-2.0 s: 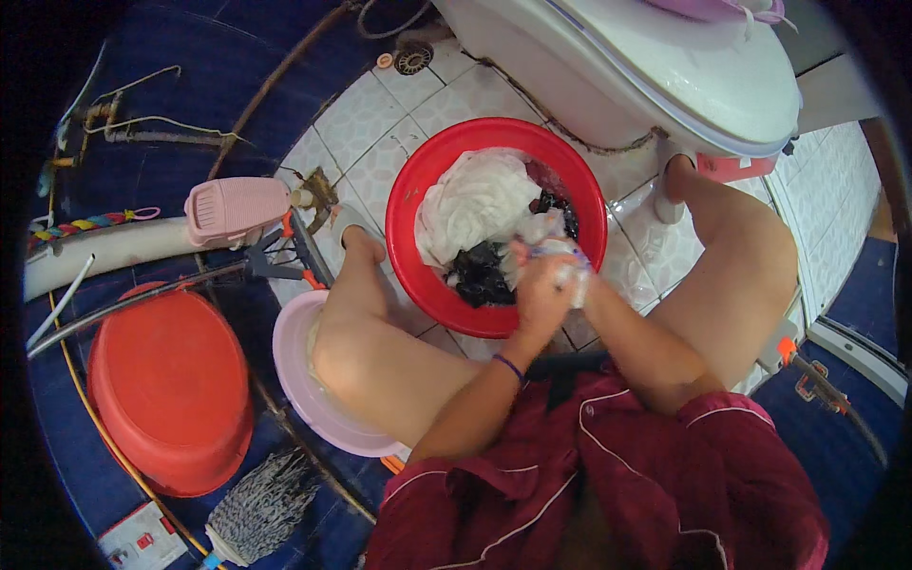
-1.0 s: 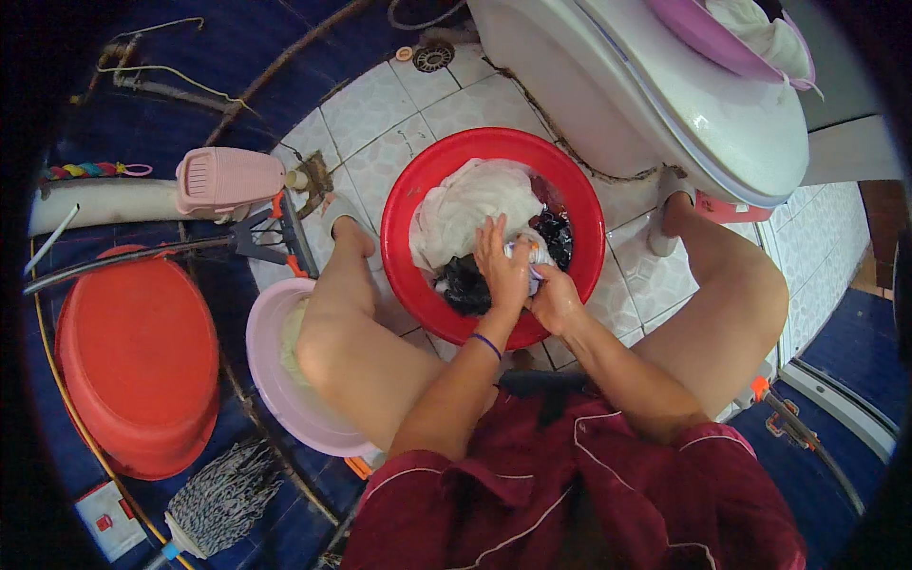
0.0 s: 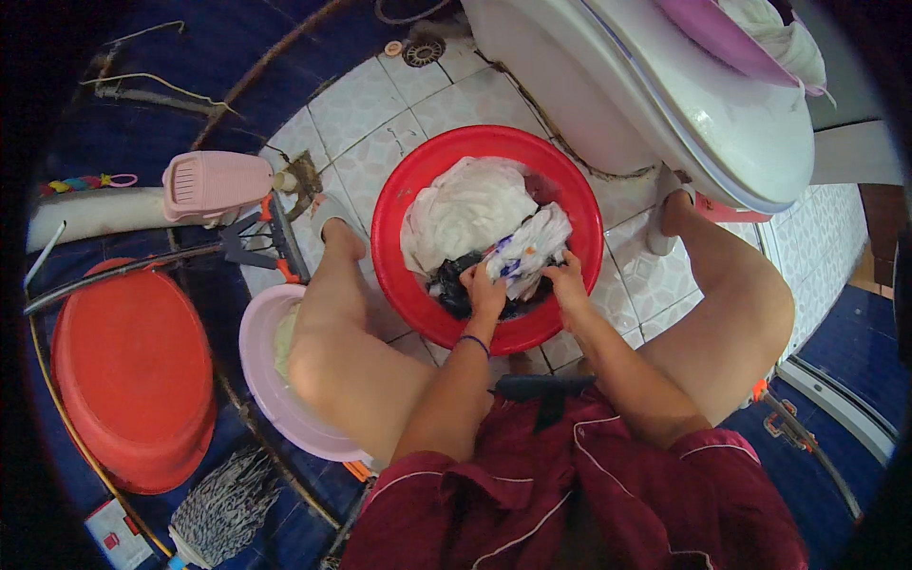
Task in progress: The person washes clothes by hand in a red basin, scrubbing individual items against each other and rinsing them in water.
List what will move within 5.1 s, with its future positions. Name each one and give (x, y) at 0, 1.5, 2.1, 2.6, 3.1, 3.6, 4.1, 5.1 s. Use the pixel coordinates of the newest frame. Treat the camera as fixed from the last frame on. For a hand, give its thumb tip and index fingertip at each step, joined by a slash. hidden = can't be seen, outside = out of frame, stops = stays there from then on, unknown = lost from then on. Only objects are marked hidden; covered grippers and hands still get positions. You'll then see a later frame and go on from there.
left hand: (499, 278)/(491, 263) (556, 286)/(552, 253) (544, 266)/(539, 263) (477, 249)/(479, 248) (501, 281)/(495, 262) (525, 265)/(524, 244) (583, 281)/(567, 251) (471, 235)/(476, 228)
right hand: (540, 267)/(554, 246) (560, 236)/(540, 240) (544, 252)/(525, 259) (536, 261)/(543, 247) (534, 266)/(540, 268) (540, 258)/(524, 254) (564, 248)/(548, 239) (554, 242)/(572, 213)

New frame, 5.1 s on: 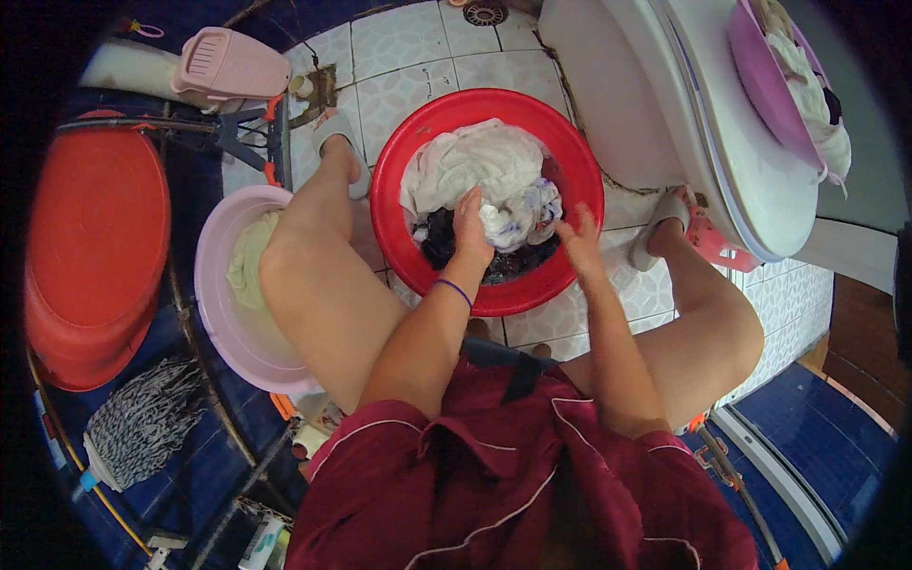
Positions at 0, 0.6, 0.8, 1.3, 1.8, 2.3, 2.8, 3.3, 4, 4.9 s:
small white garment with purple trim: (520, 217) (533, 213) (534, 220) (556, 225) (523, 232) (531, 231) (528, 232) (536, 226) (548, 226) (533, 226)
left hand: (477, 191)/(481, 187) (555, 237)/(552, 230) (548, 225)/(541, 222) (512, 200)/(512, 207) (486, 263)/(483, 251) (553, 253)/(541, 239) (524, 214)/(507, 190) (559, 239)/(553, 212) (540, 219)/(533, 197) (496, 245)/(500, 233)
right hand: (555, 223)/(578, 203) (551, 232)/(537, 221) (541, 238)/(535, 222) (570, 235)/(574, 213) (538, 246)/(543, 232) (550, 229)/(526, 225) (542, 234)/(524, 223) (557, 233)/(545, 215) (553, 239)/(561, 216) (535, 238)/(537, 238)

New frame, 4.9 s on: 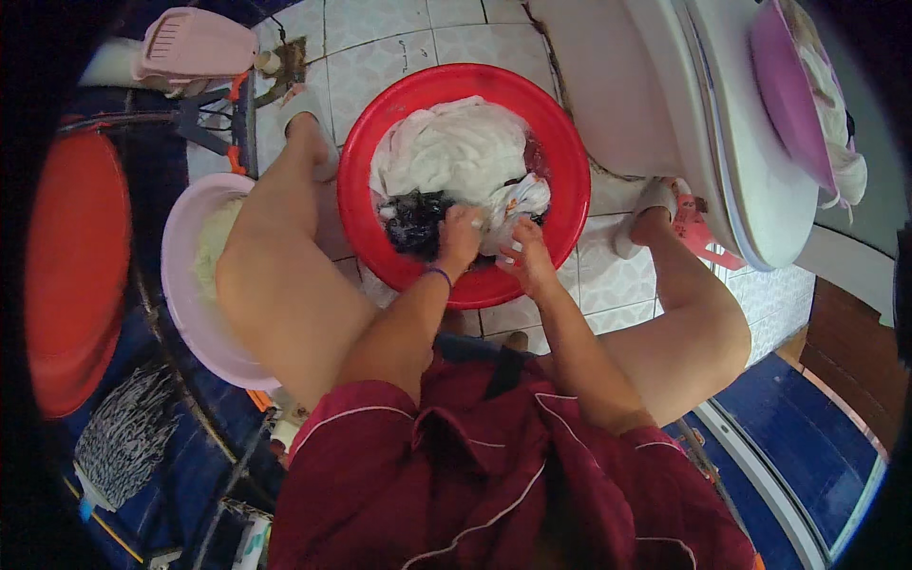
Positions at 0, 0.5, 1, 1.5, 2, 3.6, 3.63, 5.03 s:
small white garment with purple trim: (514, 209) (515, 205) (524, 215) (535, 220) (548, 212) (523, 199) (522, 202) (508, 218)
left hand: (474, 228)/(479, 216) (520, 205)/(520, 194) (522, 202)/(508, 184) (557, 237)/(548, 218) (568, 255)/(572, 233) (481, 209)/(472, 193) (479, 213)/(472, 197) (506, 226)/(500, 190)
right hand: (517, 224)/(518, 223) (525, 216)/(515, 204) (540, 215)/(527, 200) (552, 218)/(532, 205) (562, 201)/(545, 197) (531, 222)/(535, 203) (528, 225)/(534, 205) (501, 216)/(488, 202)

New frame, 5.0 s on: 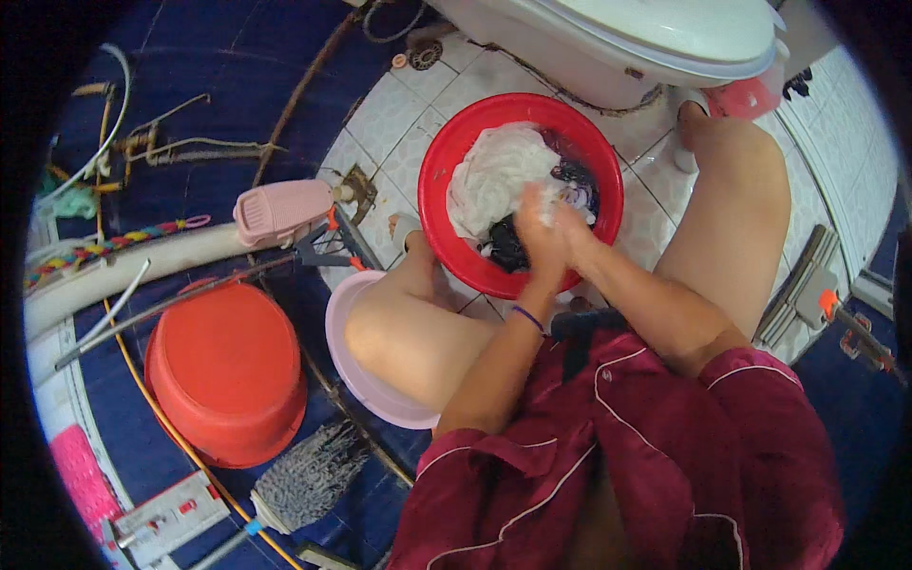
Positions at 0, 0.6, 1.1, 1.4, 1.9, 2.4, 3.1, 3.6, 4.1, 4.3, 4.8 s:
small white garment with purple trim: (556, 202) (545, 200) (572, 198) (558, 211) (554, 185) (585, 223) (566, 212) (539, 202) (573, 208) (573, 209) (583, 224)
left hand: (552, 209)/(532, 185) (545, 198)/(532, 178) (579, 217)/(560, 186) (537, 199)/(523, 181) (546, 214)/(541, 203) (600, 237)/(588, 217) (562, 206)/(559, 208) (556, 208)/(526, 161) (542, 250)/(556, 224) (534, 250)/(543, 228) (600, 254)/(601, 237)
right hand: (552, 204)/(538, 200) (549, 185)/(536, 188) (560, 180)/(547, 186) (543, 194)/(528, 192) (541, 180)/(539, 195) (570, 189)/(564, 190) (561, 196)/(553, 186) (545, 204)/(533, 186) (568, 195)/(566, 180) (559, 222)/(556, 215) (569, 195)/(561, 208)

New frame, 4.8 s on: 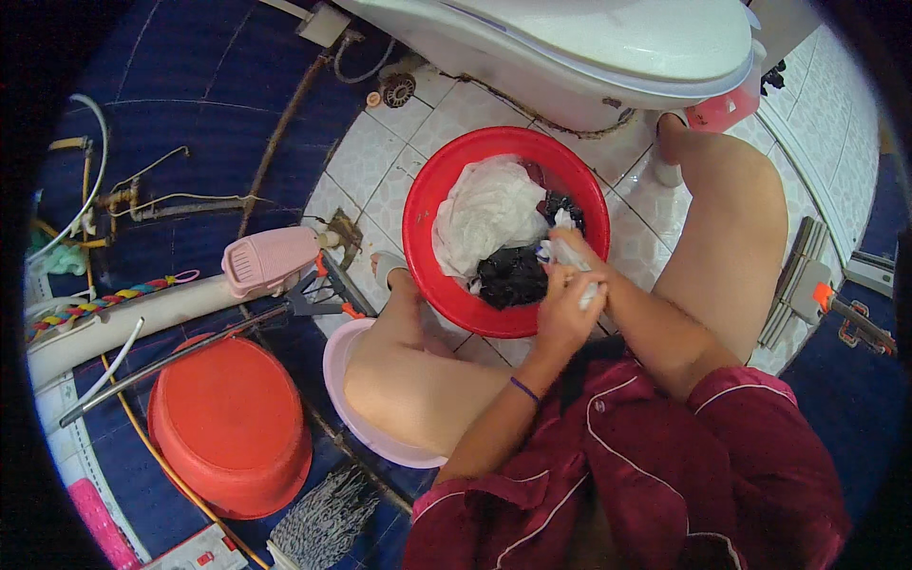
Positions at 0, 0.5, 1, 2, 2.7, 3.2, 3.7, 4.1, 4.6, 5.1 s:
small white garment with purple trim: (569, 256) (555, 254) (541, 256) (569, 238) (526, 262) (525, 242) (533, 244) (528, 232) (548, 238) (537, 230)
left hand: (589, 287)/(588, 271) (544, 249)/(540, 250) (514, 235)/(520, 238) (580, 255)/(573, 249) (496, 242)/(512, 240) (486, 229)/(493, 217) (493, 238)/(510, 229) (508, 237)/(529, 232) (572, 262)/(563, 256) (544, 246)/(527, 222)
right hand: (552, 227)/(545, 241) (547, 241)/(536, 238) (550, 229)/(536, 226) (559, 223)/(560, 226) (529, 256)/(519, 239) (554, 238)/(538, 221) (546, 246)/(546, 252) (541, 241)/(537, 232) (550, 226)/(536, 234) (547, 241)/(531, 230)

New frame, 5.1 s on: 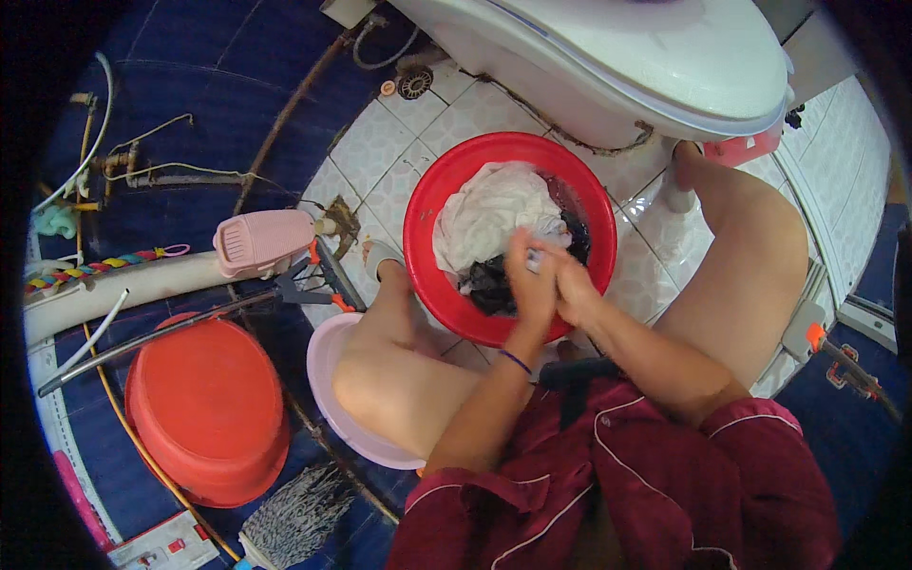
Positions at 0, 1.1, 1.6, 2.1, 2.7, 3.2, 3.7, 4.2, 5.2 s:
small white garment with purple trim: (542, 242) (558, 237) (547, 235) (550, 245) (538, 264) (574, 236) (575, 228) (558, 235) (546, 255)
left hand: (548, 258)/(533, 233) (550, 255)/(550, 239) (529, 257)/(521, 248) (526, 284)/(526, 278) (528, 261)/(525, 247) (580, 262)/(563, 236) (579, 259)/(563, 234) (558, 252)/(539, 230) (529, 233)/(521, 221)
right hand: (551, 254)/(535, 241) (565, 242)/(558, 218) (557, 267)/(560, 232) (554, 264)/(559, 261) (537, 253)/(529, 251) (561, 239)/(547, 232) (563, 234)/(555, 227) (553, 249)/(548, 236) (547, 245)/(540, 242)

